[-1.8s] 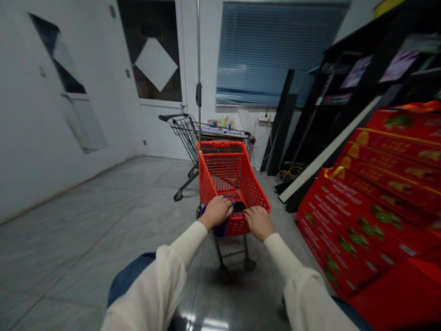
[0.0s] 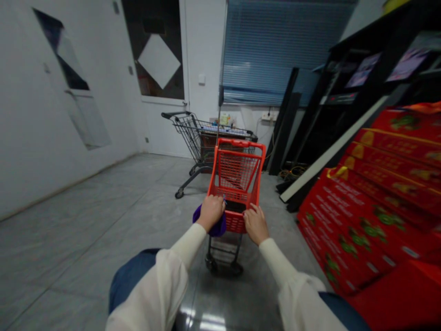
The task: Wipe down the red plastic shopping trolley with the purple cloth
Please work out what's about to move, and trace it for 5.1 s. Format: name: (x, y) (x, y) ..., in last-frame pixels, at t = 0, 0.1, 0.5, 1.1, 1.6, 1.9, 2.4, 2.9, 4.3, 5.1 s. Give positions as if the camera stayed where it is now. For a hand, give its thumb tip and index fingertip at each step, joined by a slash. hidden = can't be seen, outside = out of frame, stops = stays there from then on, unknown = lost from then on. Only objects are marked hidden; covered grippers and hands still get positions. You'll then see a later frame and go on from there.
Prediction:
red plastic shopping trolley: (234, 188) (235, 189) (234, 187) (235, 188) (239, 189) (241, 187) (246, 189) (250, 191) (254, 196) (251, 198)
purple cloth: (209, 221) (208, 220) (205, 220) (218, 226) (216, 228) (207, 221) (207, 222) (204, 218) (208, 213) (223, 212)
left hand: (226, 202)/(223, 205) (228, 205)/(226, 207) (220, 205)/(218, 207) (225, 207)/(223, 208) (223, 208)/(221, 209) (215, 202)/(213, 205) (213, 200)/(211, 204) (224, 200)/(222, 201) (223, 196)/(220, 199) (231, 195)/(227, 196)
right hand: (246, 213)/(242, 216) (245, 213)/(241, 216) (237, 217)/(234, 219) (237, 211)/(232, 208) (237, 215)/(233, 208) (239, 206)/(237, 198) (235, 203)/(235, 199) (235, 200)/(235, 199) (245, 198)/(246, 202) (255, 197)/(256, 199)

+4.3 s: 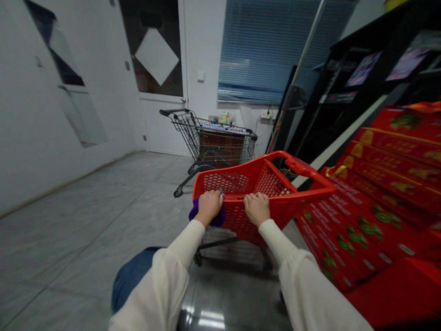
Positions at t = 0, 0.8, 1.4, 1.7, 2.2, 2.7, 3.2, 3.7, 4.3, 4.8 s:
purple cloth: (207, 212) (222, 212) (221, 211) (229, 211) (237, 211) (251, 211) (258, 211) (264, 212) (260, 212) (251, 211)
left hand: (223, 196)/(219, 198) (230, 194)/(227, 195) (229, 194)/(226, 196) (242, 195)/(239, 196) (246, 194)/(242, 196) (258, 194)/(255, 195) (263, 193)/(259, 194) (274, 195)/(270, 195) (268, 196)/(265, 194) (259, 195)/(257, 195)
right hand: (245, 198)/(245, 202) (254, 197)/(255, 198) (262, 198)/(259, 196) (270, 196)/(268, 198) (267, 196)/(265, 198) (279, 194)/(276, 195) (280, 194)/(276, 193) (291, 193)/(290, 196) stops

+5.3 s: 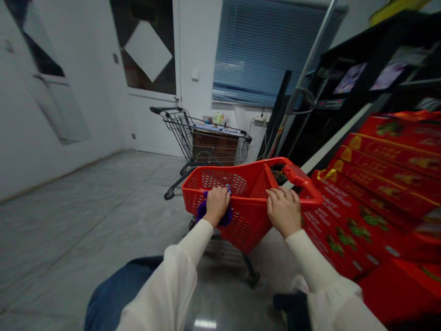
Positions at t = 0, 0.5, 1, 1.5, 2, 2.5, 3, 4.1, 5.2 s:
red plastic shopping trolley: (245, 201) (245, 201) (253, 202) (247, 199) (245, 199) (247, 198) (248, 200) (249, 197) (249, 192)
purple cloth: (217, 211) (214, 200) (226, 202) (216, 213) (214, 221) (209, 216) (199, 206) (214, 214) (205, 217)
left hand: (228, 194)/(225, 195) (223, 200)/(219, 191) (225, 201)/(224, 194) (228, 203)/(224, 195) (223, 211)/(225, 208) (214, 206)/(216, 202) (206, 200)/(205, 196) (217, 207)/(218, 203) (201, 209)/(200, 207)
right hand: (270, 197)/(267, 192) (252, 197)/(255, 201) (240, 193)/(241, 192) (239, 197)/(240, 195) (228, 200)/(225, 193) (225, 198)/(222, 193) (225, 201)/(223, 192) (230, 198)/(225, 190) (246, 192)/(246, 197)

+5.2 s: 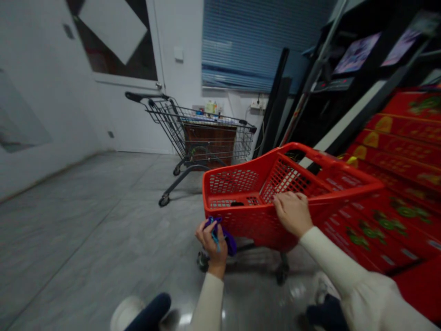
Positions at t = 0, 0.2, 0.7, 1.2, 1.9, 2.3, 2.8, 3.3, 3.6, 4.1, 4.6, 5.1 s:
red plastic shopping trolley: (276, 197) (277, 193) (275, 192) (275, 192) (276, 194) (277, 195) (269, 193) (261, 192) (255, 192) (248, 193) (244, 194) (242, 194)
purple cloth: (221, 235) (211, 230) (228, 237) (244, 238) (241, 230) (246, 236) (246, 240) (252, 248) (257, 247) (249, 237) (249, 234) (239, 226)
left hand: (214, 225)/(212, 222) (207, 218)/(205, 216) (224, 224)/(224, 220) (240, 224)/(240, 220) (243, 224)/(243, 220) (249, 227)/(250, 223) (242, 229)/(242, 224) (251, 231)/(252, 229) (254, 232)/(254, 228) (252, 226)/(252, 222) (248, 220)/(247, 216) (238, 211)/(238, 208)
right hand: (272, 198)/(270, 202) (230, 207)/(226, 202) (244, 217)/(242, 224) (256, 220)/(248, 210) (266, 231)/(259, 223) (255, 219)/(251, 211) (259, 218)/(254, 217) (268, 224)/(265, 221) (273, 231)/(265, 221) (272, 225)/(267, 213) (270, 219)/(266, 214) (261, 213)/(255, 206)

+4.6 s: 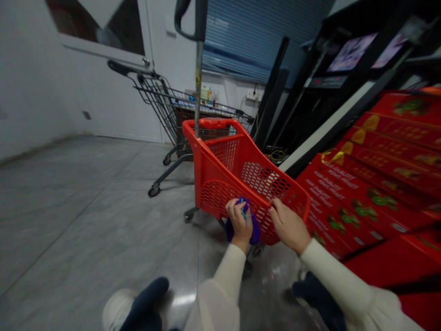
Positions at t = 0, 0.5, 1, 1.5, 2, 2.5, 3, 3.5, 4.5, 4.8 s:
red plastic shopping trolley: (243, 183) (241, 183) (240, 185) (241, 185) (243, 188) (242, 186) (239, 185) (244, 192) (252, 192) (254, 192)
purple cloth: (247, 222) (238, 214) (222, 204) (216, 203) (217, 210) (221, 203) (210, 201) (205, 192) (185, 197) (164, 185)
left hand: (246, 208)/(245, 205) (237, 200)/(236, 197) (223, 187)/(222, 184) (218, 191)/(217, 187) (220, 201)/(220, 197) (228, 194)/(227, 190) (223, 194)/(224, 189) (229, 182)/(232, 176) (219, 179)/(216, 176) (208, 167)/(206, 167)
right hand: (269, 207)/(264, 202) (260, 202)/(254, 195) (248, 198)/(245, 187) (251, 205)/(247, 188) (256, 210)/(251, 189) (254, 212)/(248, 188) (253, 214)/(246, 189) (255, 220)/(247, 195) (247, 211)/(241, 200) (240, 217)/(237, 194)

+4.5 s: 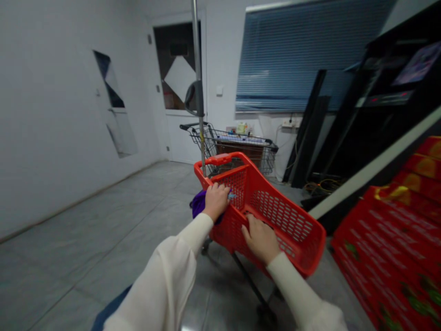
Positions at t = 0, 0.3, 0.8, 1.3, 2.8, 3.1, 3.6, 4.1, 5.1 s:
red plastic shopping trolley: (254, 211) (255, 212) (254, 212) (252, 210) (248, 211) (248, 210) (246, 209) (240, 206) (238, 207)
purple cloth: (203, 204) (192, 194) (208, 209) (214, 218) (207, 212) (229, 231) (228, 233) (218, 232) (215, 238)
left hand: (227, 196)/(226, 194) (220, 186)/(220, 187) (238, 201)/(233, 201) (241, 204)/(237, 204) (239, 202)/(235, 202) (257, 218)/(252, 217) (257, 220)/(252, 219) (247, 218)/(243, 217) (243, 225)/(239, 224)
right hand: (244, 226)/(245, 217) (237, 229)/(241, 211) (242, 231)/(243, 212) (247, 237)/(247, 216) (269, 238)/(269, 244) (268, 238)/(267, 241) (275, 245)/(273, 244) (254, 241)/(256, 245) (259, 244)/(259, 249)

